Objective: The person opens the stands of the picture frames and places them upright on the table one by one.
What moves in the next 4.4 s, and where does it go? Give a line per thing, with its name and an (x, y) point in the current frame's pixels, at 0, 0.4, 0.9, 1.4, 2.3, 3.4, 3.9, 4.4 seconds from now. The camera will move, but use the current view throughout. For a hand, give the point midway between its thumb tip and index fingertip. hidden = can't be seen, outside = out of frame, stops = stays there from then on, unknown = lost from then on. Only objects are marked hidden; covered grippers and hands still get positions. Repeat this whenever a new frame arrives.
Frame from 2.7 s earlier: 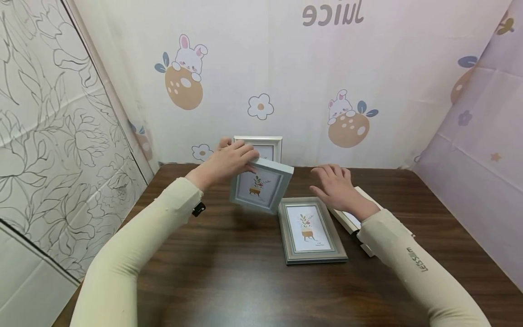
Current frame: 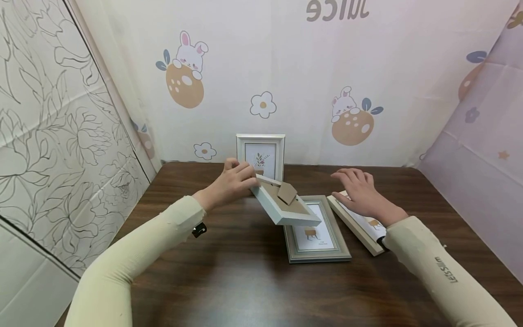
right hand: (342, 186) (334, 186) (318, 187) (305, 189) (305, 190) (310, 182) stops

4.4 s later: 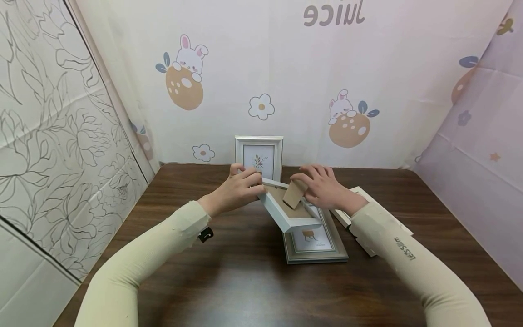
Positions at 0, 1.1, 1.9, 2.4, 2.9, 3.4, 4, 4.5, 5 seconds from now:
light blue-green picture frame: (288, 205) (286, 202) (281, 199) (279, 197) (276, 191) (274, 190) (273, 191) (269, 191) (263, 191)
left hand: (271, 195) (271, 193) (273, 186) (272, 186) (272, 177) (272, 173) (274, 170) (272, 166) (266, 164)
right hand: (307, 186) (339, 185) (346, 194) (342, 199) (337, 204) (325, 210) (309, 213) (303, 212) (298, 212)

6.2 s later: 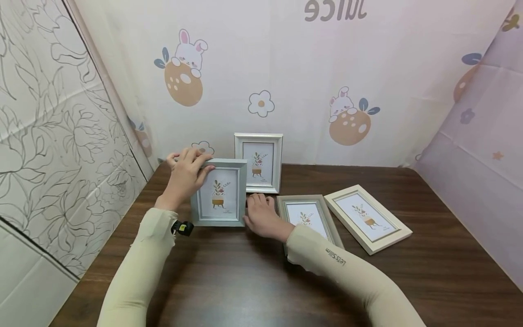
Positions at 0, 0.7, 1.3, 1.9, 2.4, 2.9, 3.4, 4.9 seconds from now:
light blue-green picture frame: (219, 192) (209, 198) stops
left hand: (221, 164) (209, 170) (207, 172) (209, 170) (231, 167) (259, 169) (283, 180) (303, 196)
right hand: (253, 211) (244, 217) (243, 217) (248, 215) (274, 208) (299, 201) (313, 197) (327, 190)

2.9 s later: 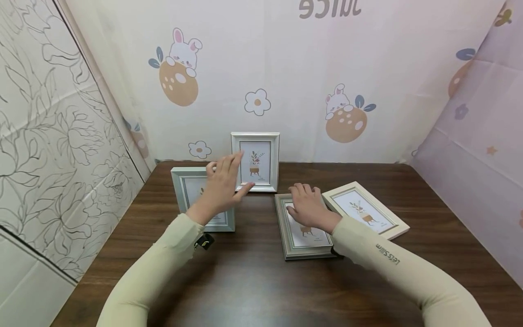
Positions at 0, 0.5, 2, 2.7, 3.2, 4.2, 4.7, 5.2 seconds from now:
left hand: (256, 167) (280, 178) (300, 195) (297, 199) (296, 200) (299, 194) (298, 191) (302, 186)
right hand: (297, 199) (310, 195) (324, 187) (325, 185) (325, 186) (330, 181) (341, 175) (345, 173)

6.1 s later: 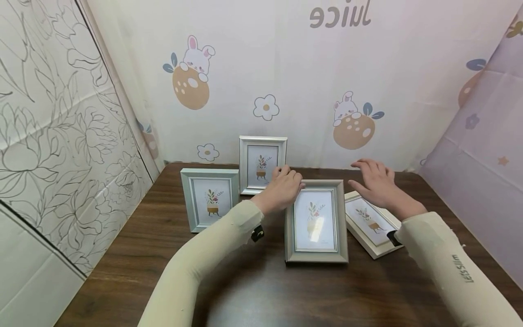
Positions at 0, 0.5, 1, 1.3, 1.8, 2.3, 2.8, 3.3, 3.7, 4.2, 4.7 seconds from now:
taupe-gray picture frame: (315, 220) (311, 209) (309, 209) (310, 210) (307, 205) (309, 198) (313, 201) (313, 204) (319, 208) stops
left hand: (309, 186) (307, 174) (309, 173) (313, 173) (317, 175) (315, 174) (310, 175) (306, 173) (305, 177) (303, 182) (303, 182)
right hand: (360, 172) (368, 172) (370, 173) (372, 174) (373, 180) (374, 183) (370, 184) (368, 186) (366, 188) (363, 193) (349, 195)

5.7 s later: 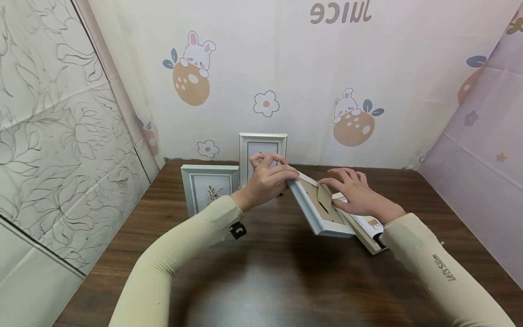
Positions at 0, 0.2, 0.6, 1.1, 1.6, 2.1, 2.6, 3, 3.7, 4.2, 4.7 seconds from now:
taupe-gray picture frame: (320, 204) (320, 204) (317, 201) (313, 202) (313, 203) (312, 203) (309, 203) (308, 200) (302, 193) (298, 193) (295, 193)
left hand: (305, 179) (304, 178) (301, 175) (297, 173) (299, 174) (298, 174) (300, 174) (302, 173) (300, 166) (297, 163) (295, 162)
right hand: (335, 192) (336, 190) (338, 185) (344, 181) (344, 181) (343, 181) (358, 177) (370, 177) (376, 184) (371, 188) (342, 196)

